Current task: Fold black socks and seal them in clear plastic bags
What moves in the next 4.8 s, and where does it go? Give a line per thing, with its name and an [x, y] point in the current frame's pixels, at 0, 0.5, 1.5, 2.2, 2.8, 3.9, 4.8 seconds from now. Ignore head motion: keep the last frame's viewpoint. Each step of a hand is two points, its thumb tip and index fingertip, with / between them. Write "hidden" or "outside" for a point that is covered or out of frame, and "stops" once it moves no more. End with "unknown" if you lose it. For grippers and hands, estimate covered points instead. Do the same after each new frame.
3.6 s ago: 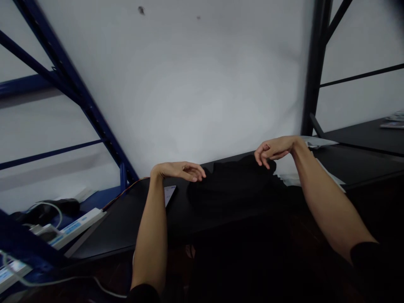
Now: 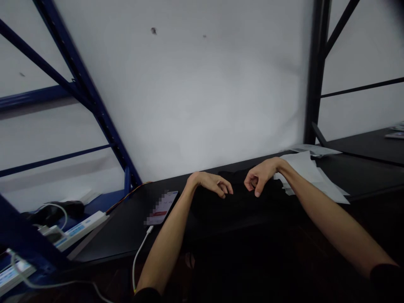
black fabric garment: [237, 181] [234, 182] [231, 180] [231, 180] [221, 178] [243, 174] [236, 172]
left hand: [224, 201]/[231, 196] [211, 195]/[219, 186] [201, 185]/[201, 182] [206, 195]/[209, 184] [203, 178]/[207, 175] [237, 179]/[247, 172] unknown
right hand: [259, 199]/[255, 193] [257, 178]/[255, 176] [259, 177]/[258, 172] [231, 168]/[228, 168] [227, 183]/[226, 185] [242, 167]/[242, 169] [241, 172]/[242, 170]

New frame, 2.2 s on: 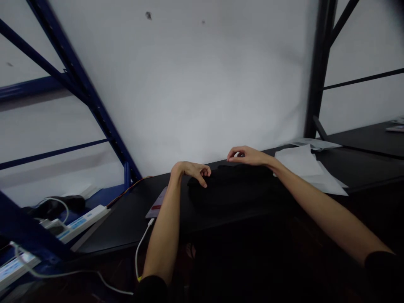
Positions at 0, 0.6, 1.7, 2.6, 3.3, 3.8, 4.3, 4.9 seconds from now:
black fabric garment: [231, 173] [221, 172] [243, 167] [236, 165] [239, 160] [251, 167] [252, 167] [235, 168]
clear plastic bag: [297, 161] [297, 161] [297, 161] [297, 161] [297, 161] [295, 160] [294, 157] [229, 155]
left hand: [206, 188]/[209, 178] [202, 172]/[207, 169] [237, 172]/[246, 165] unknown
right hand: [230, 161]/[228, 162] [227, 176]/[225, 179] [242, 161]/[242, 163] [241, 165]/[242, 163] [246, 160]/[244, 164] [266, 161]/[273, 157] [272, 156]/[271, 149] [236, 158]/[231, 155]

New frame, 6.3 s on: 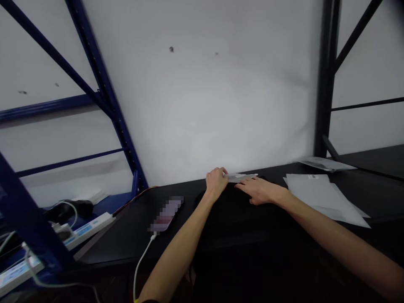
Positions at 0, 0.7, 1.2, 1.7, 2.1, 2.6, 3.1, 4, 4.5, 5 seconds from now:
black fabric garment: [244, 189] [244, 175] [240, 178] [237, 173] [243, 174] [254, 168] [249, 169] [249, 173] [250, 176] [245, 182]
clear plastic bag: [239, 178] [227, 175] [209, 183] [209, 183] [209, 183] [215, 179] [213, 181] [224, 176] [236, 176] [239, 184]
left hand: [224, 177]/[227, 175] [221, 176]/[223, 175] [226, 178]/[231, 168] [232, 179]/[231, 175] [232, 179]/[240, 169] [231, 174]/[232, 165] [224, 183]/[224, 183] [236, 171]/[238, 171] [251, 178]/[250, 179] [244, 170]/[248, 164]
right hand: [251, 198]/[236, 189] [253, 173]/[244, 167] [248, 176]/[245, 170] [243, 171]/[243, 167] [247, 160]/[239, 171] [250, 166]/[248, 165] [247, 169]/[247, 168] [243, 173]/[243, 174] [240, 173]/[241, 174] [238, 175]/[238, 175]

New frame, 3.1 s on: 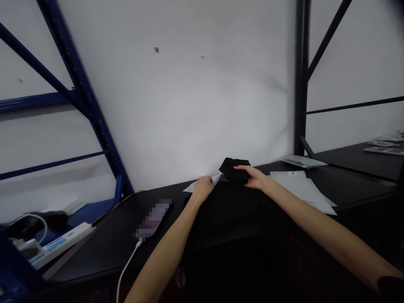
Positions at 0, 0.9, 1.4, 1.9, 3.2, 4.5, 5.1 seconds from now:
black fabric garment: [235, 169] [235, 173] [235, 175] [231, 180] [225, 185] [226, 184] [210, 177]
clear plastic bag: [201, 183] [211, 177] [223, 176] [226, 184] [223, 184] [224, 183] [210, 175]
left hand: [212, 184]/[213, 183] [224, 171]/[225, 171] [237, 178]/[236, 179] [231, 170]/[234, 164] [211, 164]/[211, 167] [214, 163]/[214, 168] [193, 155]/[190, 154]
right hand: [234, 169]/[234, 169] [231, 173]/[230, 174] [227, 174]/[228, 175] [226, 175]/[226, 175] [225, 174]/[224, 177] [213, 162]/[215, 163] [222, 168]/[225, 168]

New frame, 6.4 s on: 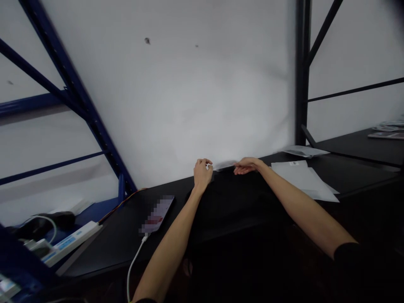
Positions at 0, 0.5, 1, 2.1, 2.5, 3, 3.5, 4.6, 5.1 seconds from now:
black fabric garment: [230, 189] [230, 189] [230, 189] [230, 183] [228, 183] [220, 182] [210, 196] [222, 196] [198, 183]
left hand: [209, 166]/[212, 165] [219, 178]/[219, 176] [217, 179]/[216, 172] [215, 179]/[219, 174] [214, 185]/[220, 184] [211, 197]/[217, 188] [194, 218]/[197, 210] [195, 219]/[197, 206] [193, 185]/[189, 191]
right hand: [230, 164]/[235, 169] [238, 174]/[237, 172] [248, 175]/[242, 170] [250, 171]/[242, 167] [256, 180]/[248, 178] [250, 174]/[249, 178] [275, 209]/[261, 197] unknown

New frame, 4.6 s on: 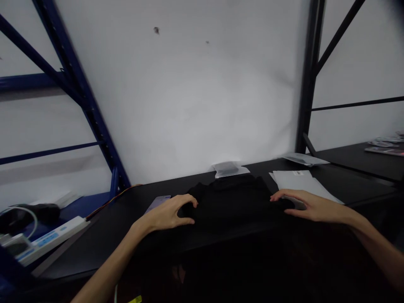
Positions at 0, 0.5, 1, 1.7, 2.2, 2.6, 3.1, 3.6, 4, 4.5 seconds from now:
black fabric garment: [232, 200] [232, 191] [227, 189] [231, 190] [224, 191] [222, 187] [243, 180] [231, 181] [227, 185] [228, 184]
left hand: [194, 222]/[197, 208] [194, 185]/[189, 191] [197, 185]/[192, 188] [202, 190]/[205, 184] [189, 196]/[205, 189] [195, 181]/[207, 179] [227, 179]/[236, 184] [217, 168]/[221, 169] [222, 179]/[213, 197] [225, 184]/[218, 191]

